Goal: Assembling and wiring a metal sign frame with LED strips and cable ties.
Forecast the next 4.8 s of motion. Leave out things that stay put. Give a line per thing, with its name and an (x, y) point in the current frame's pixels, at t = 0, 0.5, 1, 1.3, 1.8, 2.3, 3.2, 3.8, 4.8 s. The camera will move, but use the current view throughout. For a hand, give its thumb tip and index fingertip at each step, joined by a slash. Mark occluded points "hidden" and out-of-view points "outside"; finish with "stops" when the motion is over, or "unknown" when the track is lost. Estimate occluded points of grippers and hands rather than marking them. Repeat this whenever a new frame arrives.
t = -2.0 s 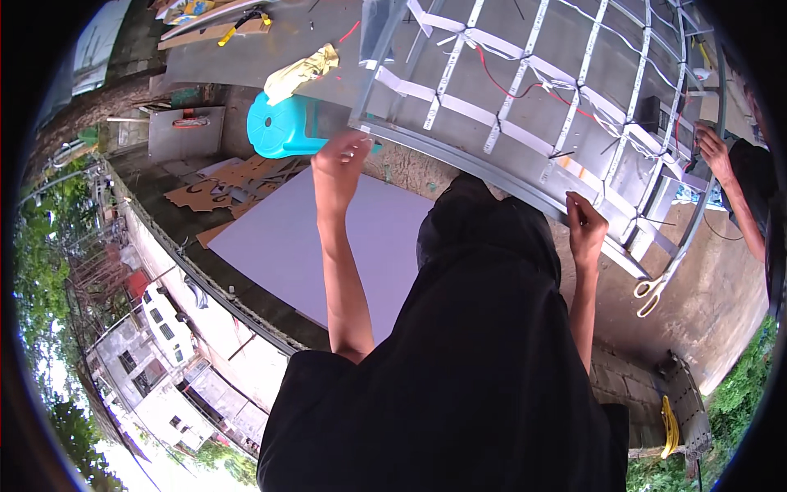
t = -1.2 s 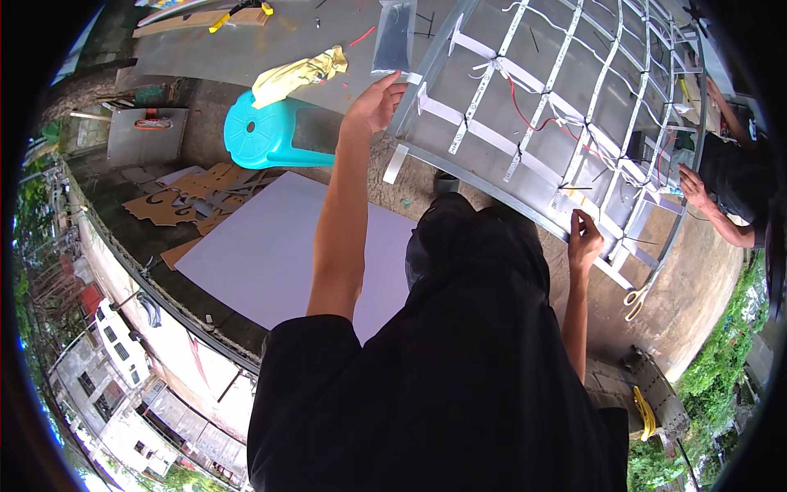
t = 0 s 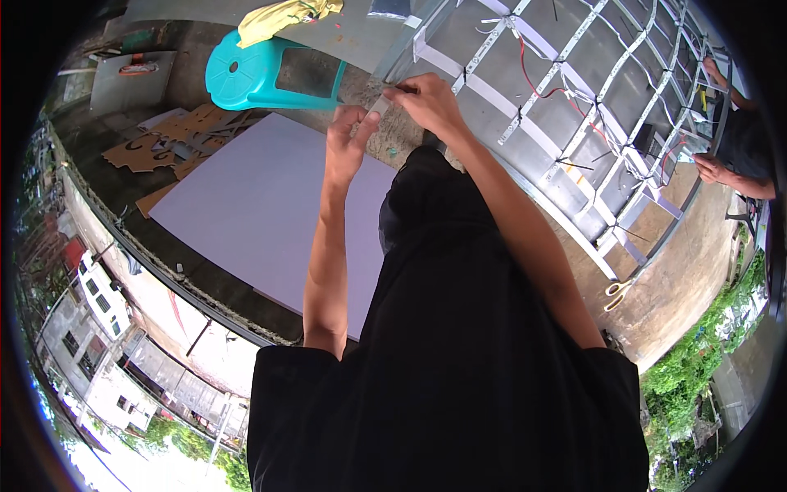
cream-handled scissors: (625, 288) (625, 288) (625, 288) (626, 291) (624, 286) (600, 227) (417, 143) (415, 140) (415, 147)
roll of white tape: (370, 119) (362, 130) (334, 142) (363, 138) stops
left hand: (376, 115)/(372, 125) (367, 125)/(363, 120) (340, 124)/(343, 118) (366, 121)/(369, 115) (369, 119)/(373, 118) (374, 118)/(377, 119) (379, 114)/(384, 118) (379, 115)/(382, 119) (375, 121)/(375, 125)
right hand: (385, 93)/(395, 96) (391, 93)/(399, 90) (605, 248)/(617, 254) (619, 282)/(619, 291) (612, 288)/(620, 299) (581, 280)/(568, 248) (432, 178)/(454, 171) (430, 174)/(450, 167) (430, 175)/(450, 162)

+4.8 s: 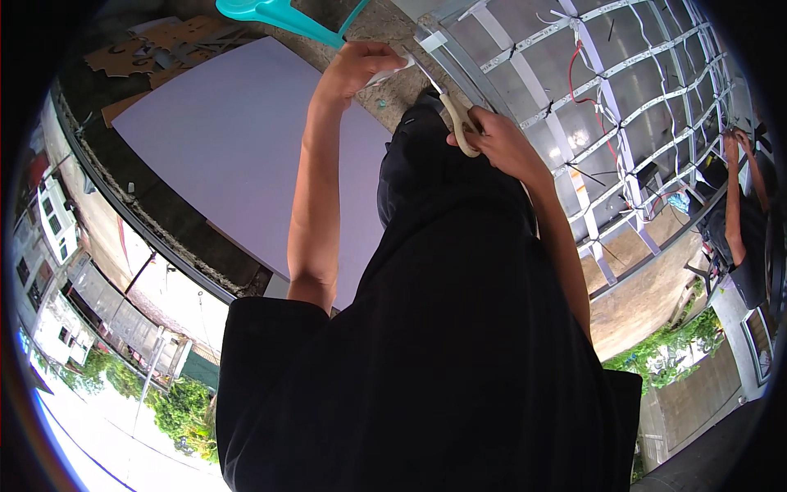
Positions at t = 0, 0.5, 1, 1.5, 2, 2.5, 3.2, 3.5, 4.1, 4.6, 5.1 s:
cream-handled scissors: (446, 101) (525, 138) (528, 148) (579, 191) (592, 266) (576, 278) (571, 274) (574, 268) (572, 279) stops
roll of white tape: (385, 75) (427, 96) (441, 85) (444, 74) (457, 66) stops
small piece of white tape: (433, 42) (433, 42) (433, 42) (433, 42) (429, 39) (425, 39) (418, 29) (544, 36) (663, 243) (646, 220) (643, 214)
white electrical wire: hidden hidden hidden hidden hidden hidden (617, 162) (617, 162) (624, 190) (606, 164) (604, 160)
left hand: (404, 61)/(400, 66) (444, 77)/(446, 79) (461, 68)/(455, 75) (462, 65)/(439, 68) (421, 42)/(425, 46) (393, 41)/(397, 38) (393, 19)/(389, 24) (515, 20)/(512, 19) (647, 216)/(647, 213) (634, 196)/(635, 192) (631, 193)/(633, 188)
right hand: (448, 136)/(468, 130) (502, 180)/(526, 169) (516, 182)/(548, 173) (553, 215)/(575, 217) (573, 264)/(575, 274) (563, 277)/(567, 286) (552, 275)/(563, 288) (552, 276)/(563, 288) (556, 283)/(560, 295) stops

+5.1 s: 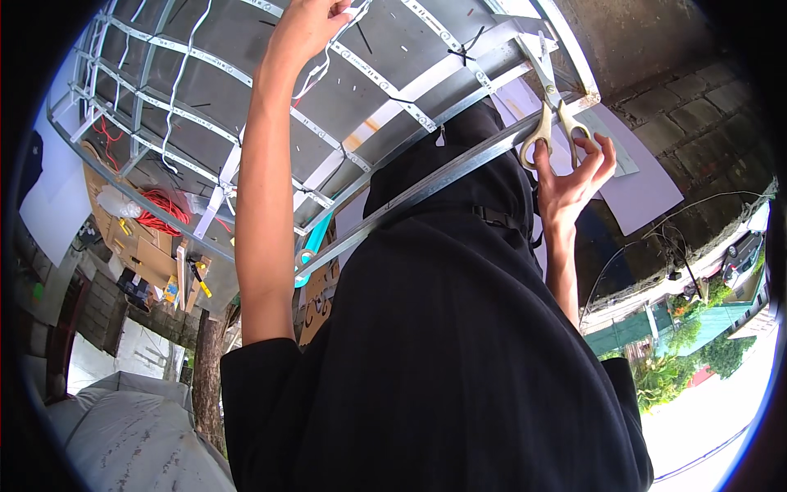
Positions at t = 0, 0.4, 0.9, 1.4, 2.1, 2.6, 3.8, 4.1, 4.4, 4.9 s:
right hand: (540, 142)/(579, 141) (537, 143)/(573, 143) (500, 114)/(521, 99) (363, 14)/(361, 16) (367, 16)/(359, 18) (364, 11)/(361, 16) (356, 14)/(354, 17) stops

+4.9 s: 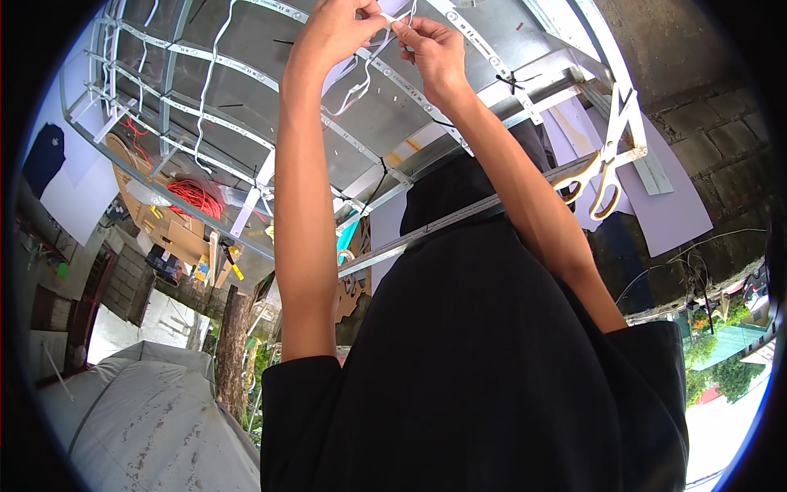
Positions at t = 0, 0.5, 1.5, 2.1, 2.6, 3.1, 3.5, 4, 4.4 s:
small piece of white tape: (389, 18) (388, 19) (401, 32) (400, 28) stops
left hand: (380, 19)/(375, 23) (381, 19)/(377, 24) (397, 30)/(386, 31) (393, 26)/(386, 21) (392, 36)/(390, 23) (388, 33)/(390, 21) (389, 27)/(390, 18) stops

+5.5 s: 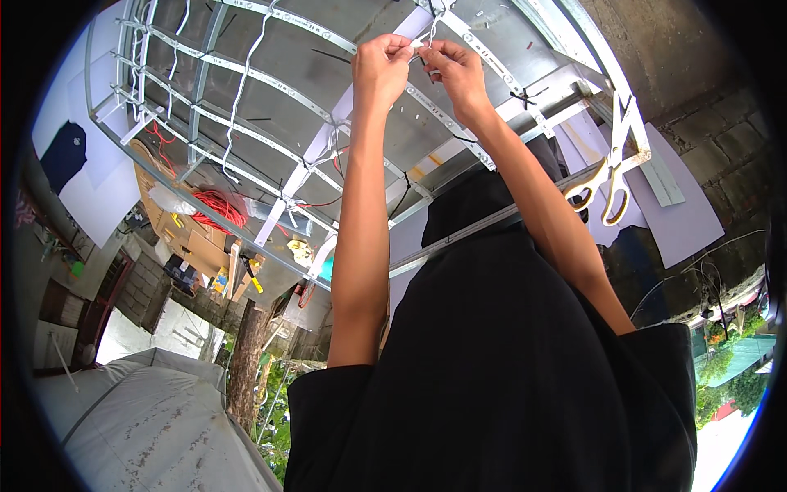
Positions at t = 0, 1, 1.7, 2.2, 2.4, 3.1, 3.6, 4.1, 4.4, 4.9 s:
left hand: (411, 47)/(408, 43) (415, 49)/(412, 41) (418, 49)/(416, 44) (416, 48)/(415, 45) (419, 48)/(416, 43) (424, 41)/(421, 38) (413, 42)/(414, 39) (420, 41)/(416, 37) (427, 39)/(427, 35) (432, 35)/(432, 32)
right hand: (422, 48)/(417, 50) (427, 49)/(418, 49) (417, 41)/(418, 48) (418, 38)/(420, 46) (420, 38)/(422, 45) (453, 80)/(449, 74) (564, 80)/(556, 68) (573, 18)/(570, 1) outside outside

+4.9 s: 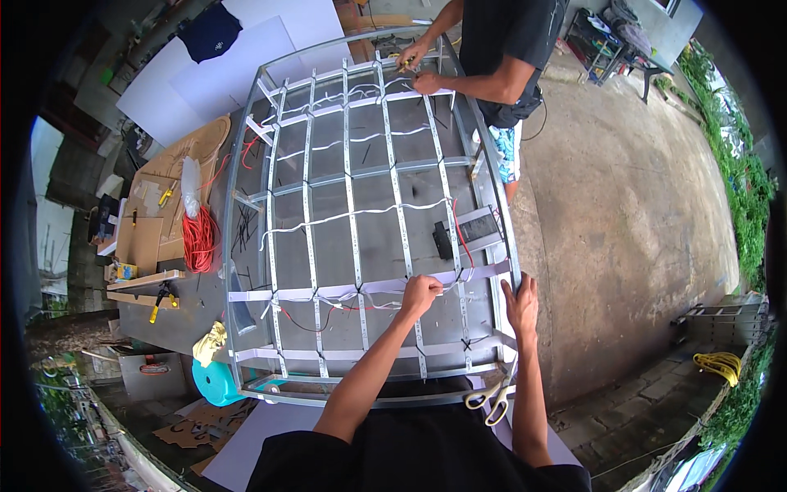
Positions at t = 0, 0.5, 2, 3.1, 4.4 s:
left hand: (440, 287)/(441, 286) (439, 287)/(441, 288) (438, 304)/(438, 287) (331, 375)/(320, 369) (238, 336)/(227, 332)
right hand: (505, 282)/(523, 274) (505, 280)/(522, 273) (504, 276)/(520, 272) (521, 290)/(522, 286) (523, 262)/(543, 259)

